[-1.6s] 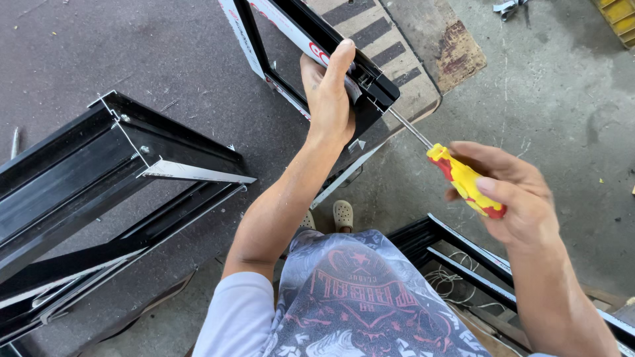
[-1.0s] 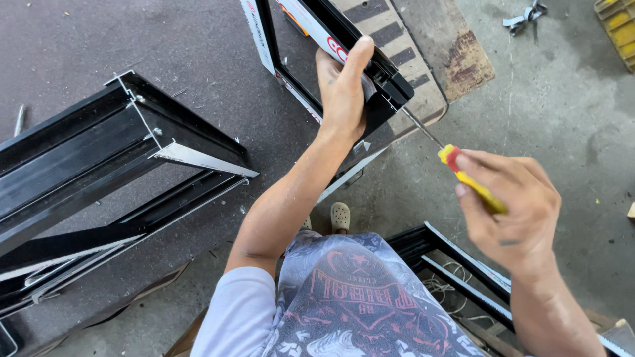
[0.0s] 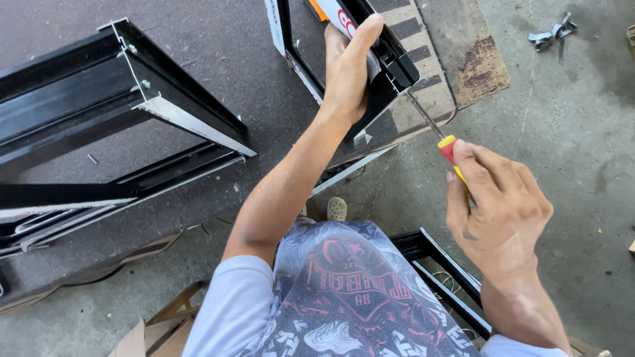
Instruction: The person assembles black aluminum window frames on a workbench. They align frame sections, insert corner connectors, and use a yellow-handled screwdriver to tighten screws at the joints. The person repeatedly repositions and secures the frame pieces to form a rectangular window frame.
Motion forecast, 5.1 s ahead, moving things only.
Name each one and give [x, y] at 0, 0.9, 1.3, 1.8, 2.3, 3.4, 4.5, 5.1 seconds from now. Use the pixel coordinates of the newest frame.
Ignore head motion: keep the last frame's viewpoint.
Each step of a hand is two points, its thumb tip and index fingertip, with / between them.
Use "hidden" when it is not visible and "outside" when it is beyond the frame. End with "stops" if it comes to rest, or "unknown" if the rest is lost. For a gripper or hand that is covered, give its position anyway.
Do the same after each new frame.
yellow and red handled screwdriver: [449, 151] [447, 78] [443, 94] [436, 120] stops
small black aluminum window sash: [337, 55] [400, 26] [458, 30] [461, 51] [466, 70] outside [368, 42] outside
left hand: [373, 23]/[362, 9] outside outside [290, 49]/[369, 25] [319, 170]/[318, 163] [216, 215]/[206, 207] [278, 43]/[260, 36] [282, 16]/[226, 1]
right hand: [455, 167]/[457, 143] [426, 98]/[431, 89] [463, 126]/[445, 87] [533, 88]/[523, 39] [366, 86]/[375, 53] [355, 19]/outside [376, 130]/[350, 120] [437, 215]/[444, 192]

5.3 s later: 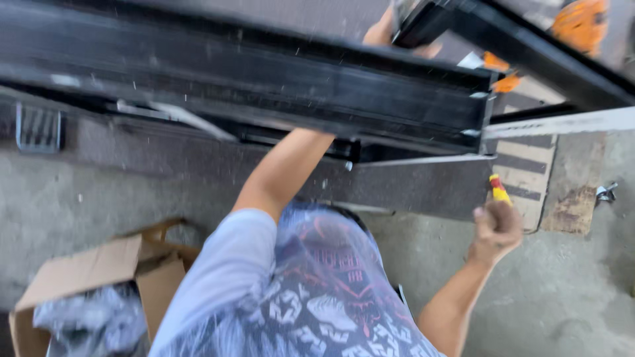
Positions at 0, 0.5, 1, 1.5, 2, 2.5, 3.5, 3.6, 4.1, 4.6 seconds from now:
small black aluminum window sash: [526, 74] [464, 39] [359, 5] [321, 75] [285, 141] [287, 132] [293, 111] [292, 109] [289, 105] [285, 109]
left hand: [395, 34]/[371, 0] [289, 184]/[287, 167] [178, 93]/[185, 91] [175, 106]/[179, 98] [154, 121]/[158, 113] [146, 114]/[153, 100] [176, 86]/[166, 77] [185, 100]/[178, 89] [198, 89]/[196, 87] [167, 100]/[154, 83]
right hand: [477, 211]/[493, 205] [483, 106]/[497, 92] [414, 77]/[420, 66] [429, 80]/[433, 77] [434, 81]/[435, 84] [431, 160]/[426, 167] [393, 101]/[411, 85] [391, 101]/[405, 80] [396, 97]/[404, 81] [388, 92]/[394, 78]

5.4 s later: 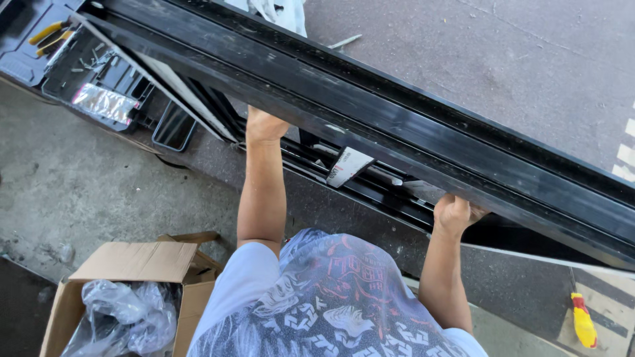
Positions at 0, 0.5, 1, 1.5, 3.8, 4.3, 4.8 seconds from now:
small black aluminum window sash: [367, 164] [369, 162] [372, 171] [374, 169] [336, 121] [362, 135] [403, 157]
left hand: [286, 110]/[277, 80] [253, 85]/[265, 60] [259, 115]/[273, 82] [285, 127]/[282, 61] outside unknown
right hand: [459, 181]/[478, 177] [461, 187]/[484, 184] [473, 193]/[482, 180] [468, 195]/[495, 195] unknown

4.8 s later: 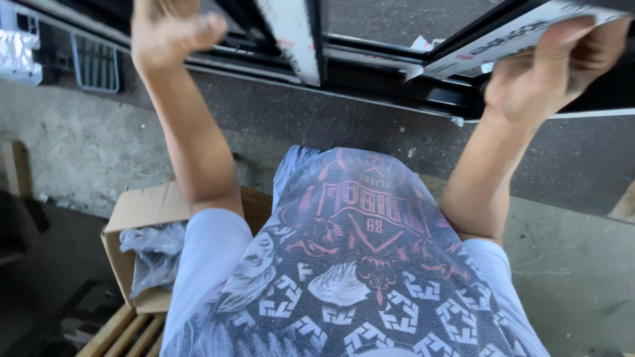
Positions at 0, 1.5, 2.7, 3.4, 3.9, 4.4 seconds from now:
large black aluminum window frame: [298, 40] [298, 40] [323, 59] [389, 11] [351, 17] [331, 31]
left hand: [223, 29]/[217, 0] [259, 61]/[248, 48] [222, 51]/[218, 42] [333, 82]/[324, 71] [368, 33]/[366, 12] [359, 29]/[357, 9]
right hand: [563, 39]/[567, 23] [437, 78]/[457, 68] [430, 83]/[445, 67] [402, 52]/[405, 38] [399, 59]/[404, 44] [401, 64]/[408, 47]

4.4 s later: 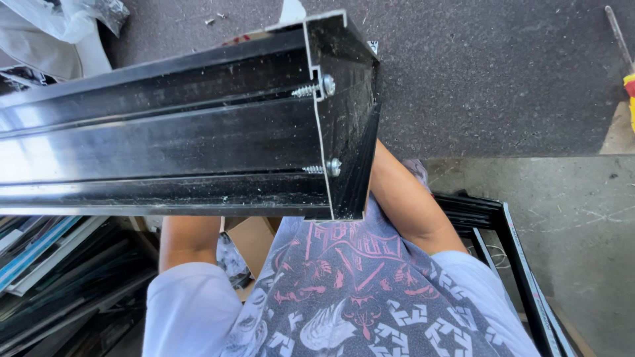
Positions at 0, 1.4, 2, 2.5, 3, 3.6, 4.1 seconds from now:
small black aluminum window sash: hidden hidden hidden [219, 107] [198, 102] [245, 87] [183, 115]
large black aluminum window frame: [179, 139] [195, 153] [223, 136] [158, 88] [158, 88] [158, 88] [156, 79]
left hand: [249, 99]/[239, 85] [249, 101]/[242, 87] [257, 106]/[254, 93] [205, 161]/[192, 156] [169, 149]/[127, 140] [171, 150]/[149, 132] [180, 128]/[112, 131]
right hand: [303, 110]/[304, 93] [310, 113]/[316, 89] [312, 109]/[320, 83] [277, 112]/[287, 85] [260, 105]/[264, 82] [287, 109]/[294, 76] [460, 65]/[457, 29]

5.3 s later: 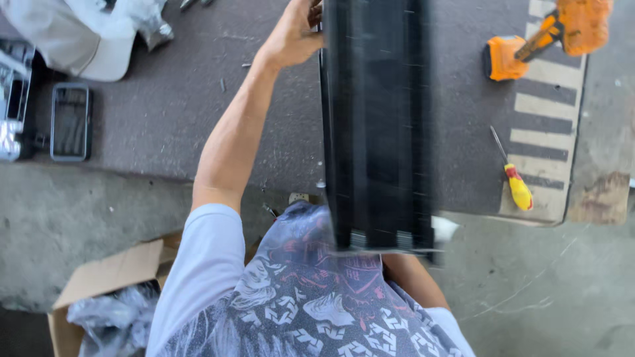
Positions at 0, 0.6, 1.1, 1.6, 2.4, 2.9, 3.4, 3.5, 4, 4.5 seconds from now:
small black aluminum window sash: hidden hidden hidden [236, 91] [242, 116] [222, 112] [227, 112] [234, 104] [221, 108] [251, 96]
large black aluminum window frame: [379, 109] [328, 90] [296, 99] [307, 39] [271, 70] [290, 56] [289, 63] [312, 50] [310, 68] [308, 60]
left hand: [326, 12]/outside [319, 63]/[300, 11] [318, 201]/[310, 193] [223, 145]/[186, 120] [197, 136]/[149, 156] [189, 137]/[144, 155] [179, 137]/[132, 169] [210, 139]/[161, 161] [317, 103]/[279, 91] [317, 96]/[284, 93]
right hand: [355, 197]/[372, 162] [339, 176]/[349, 131] [353, 44]/[376, 26] [328, 68]/[355, 42] [312, 110]/[315, 73] [306, 67]/[264, 85] [299, 85]/[270, 84] [306, 66]/[275, 64] [283, 95]/[273, 86] [272, 47]/[257, 42]

